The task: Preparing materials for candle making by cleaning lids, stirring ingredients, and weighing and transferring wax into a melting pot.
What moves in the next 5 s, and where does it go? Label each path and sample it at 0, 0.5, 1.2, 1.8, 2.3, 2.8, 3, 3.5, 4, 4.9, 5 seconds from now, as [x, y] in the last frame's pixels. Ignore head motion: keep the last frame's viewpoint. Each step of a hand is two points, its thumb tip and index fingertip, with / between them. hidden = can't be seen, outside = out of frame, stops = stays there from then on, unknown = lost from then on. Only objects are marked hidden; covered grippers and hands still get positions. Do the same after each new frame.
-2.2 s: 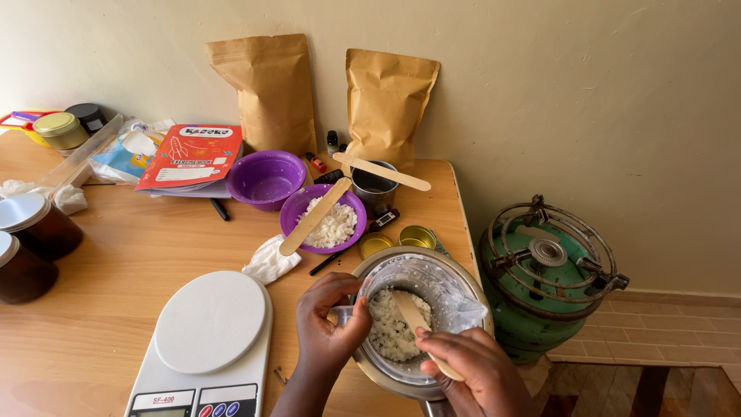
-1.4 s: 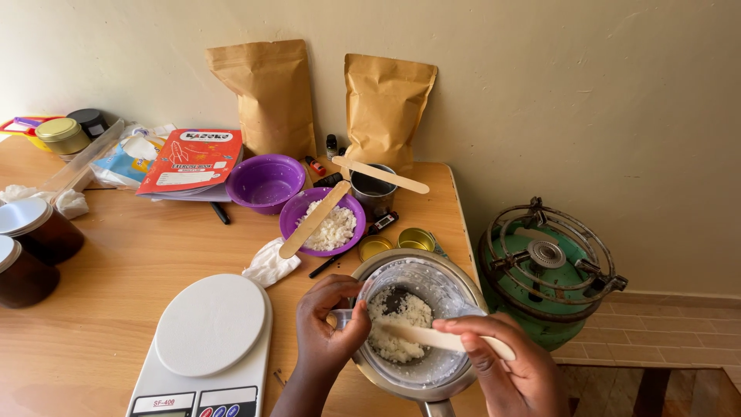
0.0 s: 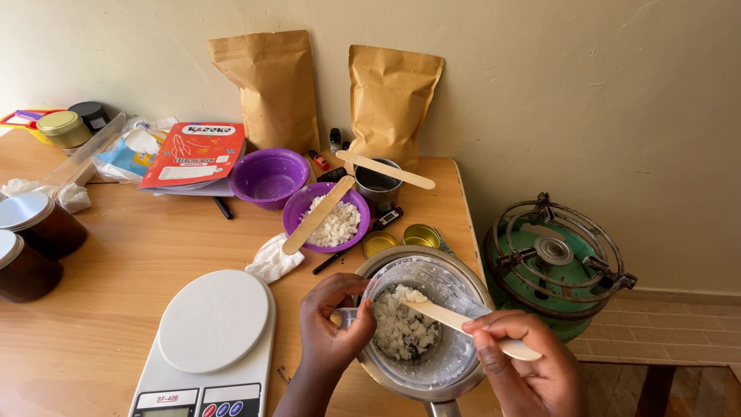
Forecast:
wooden stirring stick: [469, 327] [439, 333] [445, 354] [446, 348] [460, 331] [434, 319] [423, 335] [456, 336] [445, 354] [457, 329] [463, 330]
right hand: [481, 338]/[475, 337] [440, 350]/[447, 336] [464, 359]/[443, 344] [436, 350]/[421, 326] [468, 353]/[452, 334] [439, 331]/[432, 331] [439, 339]/[438, 344] [473, 330]/[458, 329] [455, 367]/[442, 357] [463, 347]/[460, 351] [474, 345]/[466, 350]

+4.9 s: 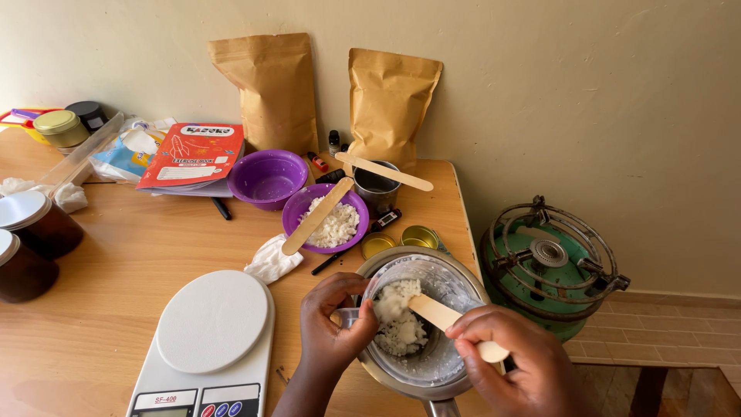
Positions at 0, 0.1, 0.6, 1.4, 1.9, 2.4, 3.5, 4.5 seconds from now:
wooden stirring stick: [456, 326] [463, 326] [450, 312] [449, 314] [447, 319] [444, 322] [442, 336] [430, 343]
right hand: [463, 343]/[460, 348] [473, 341]/[465, 346] [461, 323]/[447, 321] [462, 330]/[450, 326] [455, 328]/[445, 326] [450, 330]/[442, 329] [450, 349]/[436, 343] [435, 359]/[424, 351]

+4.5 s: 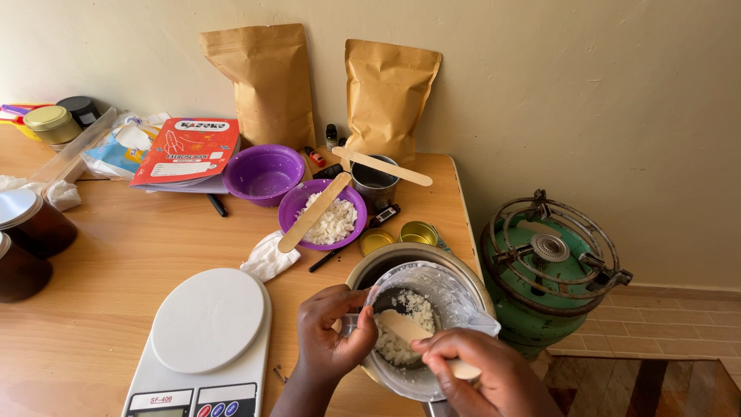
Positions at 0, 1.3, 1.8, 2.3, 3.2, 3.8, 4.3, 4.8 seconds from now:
wooden stirring stick: [427, 344] [442, 361] [439, 342] [444, 350] [464, 333] [469, 311] [451, 317] [443, 324]
left hand: [373, 306]/[379, 296] [369, 304]/[373, 306] [368, 304]/[369, 309] [368, 303]/[369, 309] [367, 303]/[367, 315] stops
right hand: [433, 361]/[421, 352] [455, 366]/[443, 354] [450, 354]/[439, 335] [455, 346]/[441, 343] [469, 359]/[467, 355] [514, 316]/[485, 302] [457, 343]/[456, 334] [453, 344]/[441, 342]

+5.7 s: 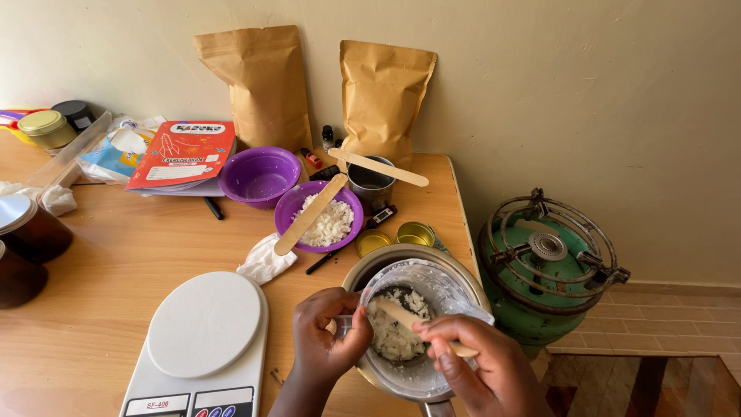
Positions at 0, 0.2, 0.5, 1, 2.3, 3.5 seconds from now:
wooden stirring stick: [424, 327] [429, 347] [464, 342] [443, 364] [447, 358] [454, 326]
right hand: [440, 346]/[422, 340] [442, 357]/[431, 362] [480, 355]/[464, 340] [455, 369]/[435, 359] [463, 383]/[440, 369] [466, 338]/[452, 334]

